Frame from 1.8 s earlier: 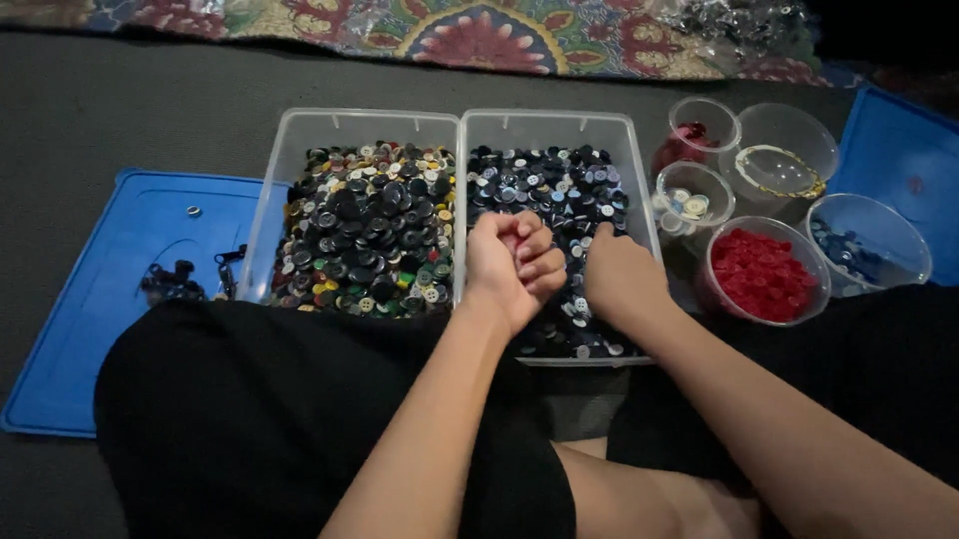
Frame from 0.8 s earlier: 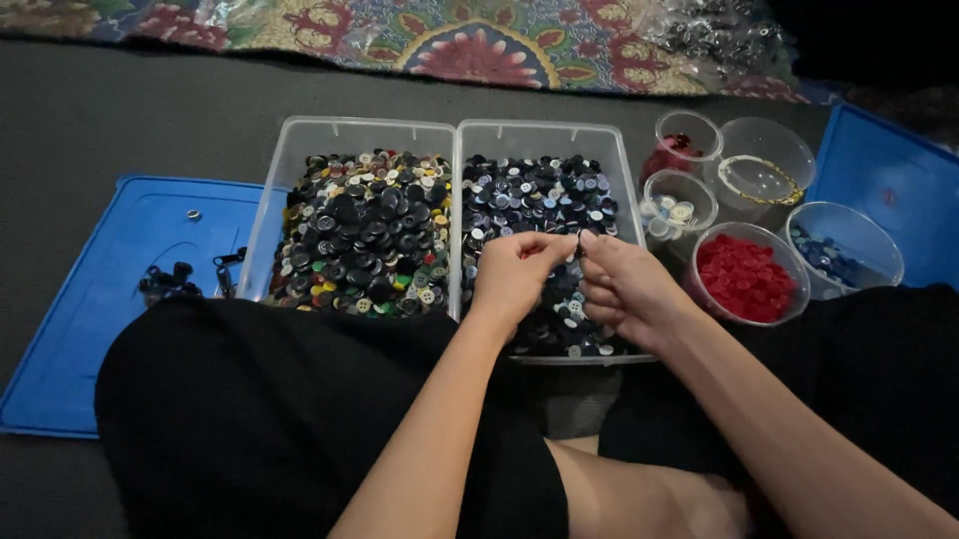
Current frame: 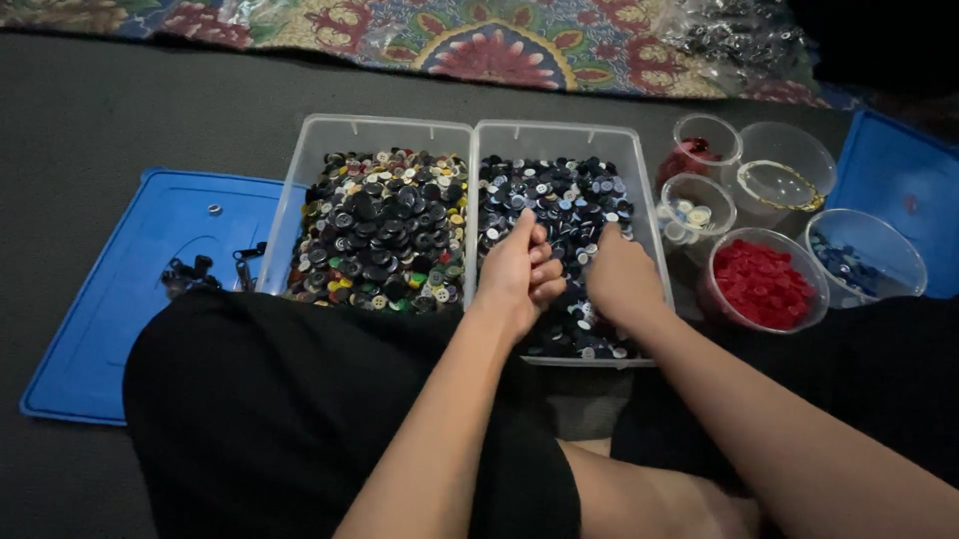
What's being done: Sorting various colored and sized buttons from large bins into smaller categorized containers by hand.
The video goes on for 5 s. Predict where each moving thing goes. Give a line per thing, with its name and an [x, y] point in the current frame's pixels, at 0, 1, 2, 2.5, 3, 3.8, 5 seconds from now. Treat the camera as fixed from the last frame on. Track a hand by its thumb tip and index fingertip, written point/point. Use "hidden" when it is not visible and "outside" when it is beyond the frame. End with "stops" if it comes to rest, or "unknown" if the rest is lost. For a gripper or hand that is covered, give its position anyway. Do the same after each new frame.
left hand: [523, 210]/[534, 239] [575, 250]/[576, 260] [534, 231]/[554, 256] [540, 235]/[575, 246] [817, 202]/[805, 241] [600, 273]/[600, 268] [523, 252]/[521, 228]
right hand: [599, 261]/[612, 246] [587, 245]/[578, 262] [600, 266]/[598, 233] [635, 238]/[634, 255] [827, 247]/[813, 240] [794, 268]/[786, 246] [614, 211]/[590, 212]

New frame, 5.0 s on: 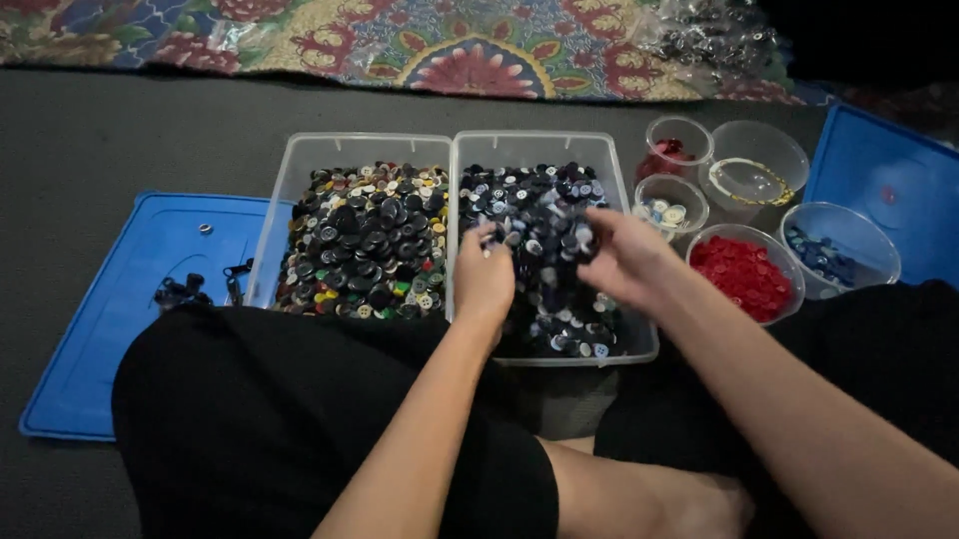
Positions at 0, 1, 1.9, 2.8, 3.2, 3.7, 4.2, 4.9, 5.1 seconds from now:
small red button: hidden [610, 273] hidden hidden hidden hidden [561, 245] hidden hidden
left hand: [498, 249]/[497, 227] [485, 212]/[491, 220] [552, 240]/[533, 224] [534, 247]/[541, 246] [534, 269]/[544, 270] [530, 277]/[545, 278] [555, 249]/[553, 259] [500, 270]/[509, 263] [535, 282]/[538, 270]
right hand: [583, 207]/[563, 208] [530, 305]/[541, 269] [593, 296]/[594, 297] [573, 292]/[574, 297] [593, 331]/[597, 332] [589, 293]/[595, 300] [563, 241]/[559, 251] [590, 271]/[589, 266] [596, 315]/[602, 318]

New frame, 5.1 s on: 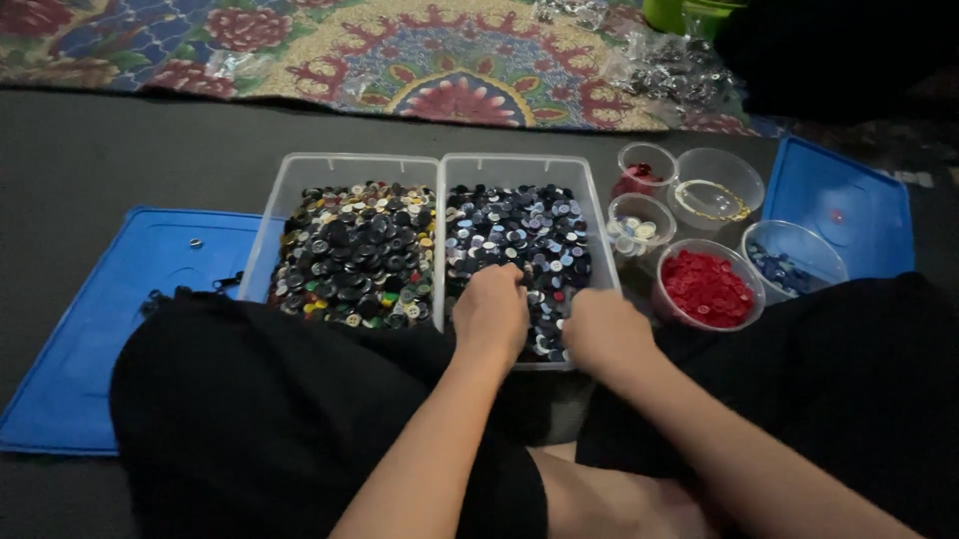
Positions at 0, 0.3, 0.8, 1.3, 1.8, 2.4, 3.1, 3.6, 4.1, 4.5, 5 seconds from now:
left hand: [521, 292]/[523, 282] [510, 292]/[515, 276] [552, 299]/[554, 290] [552, 294]/[549, 296] [570, 271]/[562, 291] [524, 256]/[539, 261] [583, 254]/[593, 235] [540, 245]/[577, 241] [468, 230]/[481, 213] [470, 236]/[490, 220] [502, 273]/[501, 235]
right hand: [578, 324]/[583, 327] [578, 330]/[581, 343] [600, 293]/[604, 306] [641, 245]/[642, 243] [581, 291]/[581, 277] [630, 249]/[626, 265] [715, 249]/[704, 241] [583, 281]/[581, 282] [717, 256]/[719, 251] [575, 277]/[563, 267] [541, 276]/[535, 263]

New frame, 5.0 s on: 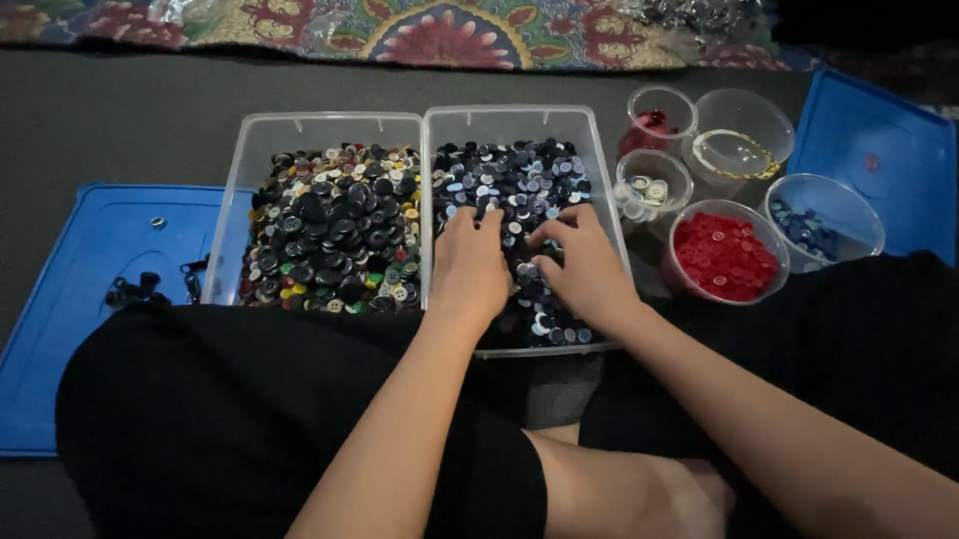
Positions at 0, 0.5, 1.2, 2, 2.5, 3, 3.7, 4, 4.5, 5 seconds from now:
left hand: [495, 261]/[494, 216] [491, 266]/[493, 223] [492, 270]/[488, 240] [506, 275]/[521, 280] [497, 263]/[520, 257] [381, 216]/[353, 180] [419, 240]/[370, 221] [409, 249]/[364, 224] [280, 204]/[277, 206] [269, 203]/[278, 199]
right hand: [539, 263]/[532, 247] [530, 261]/[539, 254] [544, 280]/[540, 251] [572, 244]/[575, 228] [562, 261]/[550, 255] [569, 263]/[551, 254] [563, 264]/[546, 258] [562, 268]/[543, 260] [404, 225]/[400, 215] [355, 238]/[380, 214]

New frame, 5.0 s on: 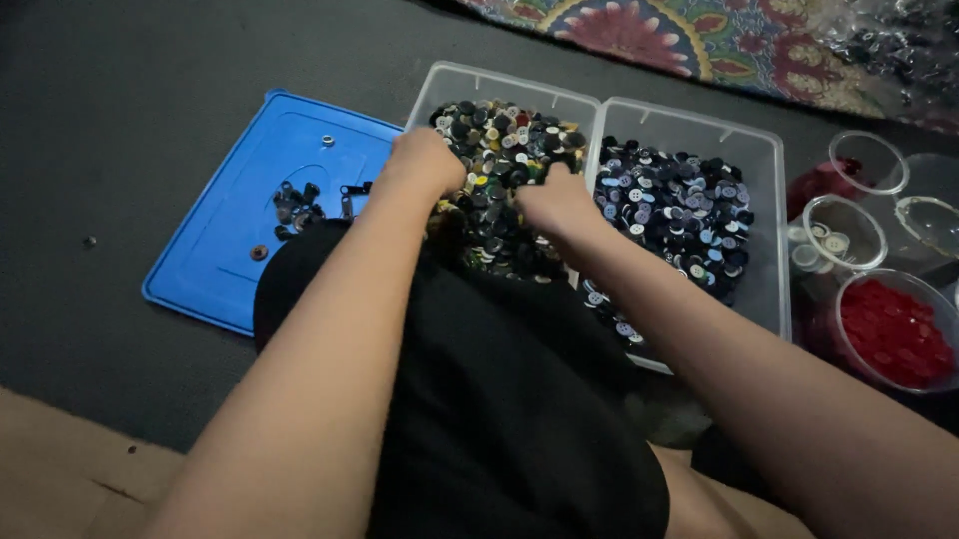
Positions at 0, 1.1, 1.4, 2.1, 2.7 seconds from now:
left hand: [441, 153]/[446, 150] [422, 140]/[416, 134] [460, 191]/[441, 181] [475, 170]/[475, 175] [466, 170]/[464, 177]
right hand: [517, 206]/[538, 187] [546, 132]/[532, 134] [564, 172]/[538, 130] [509, 210]/[513, 201] [557, 180]/[549, 164]

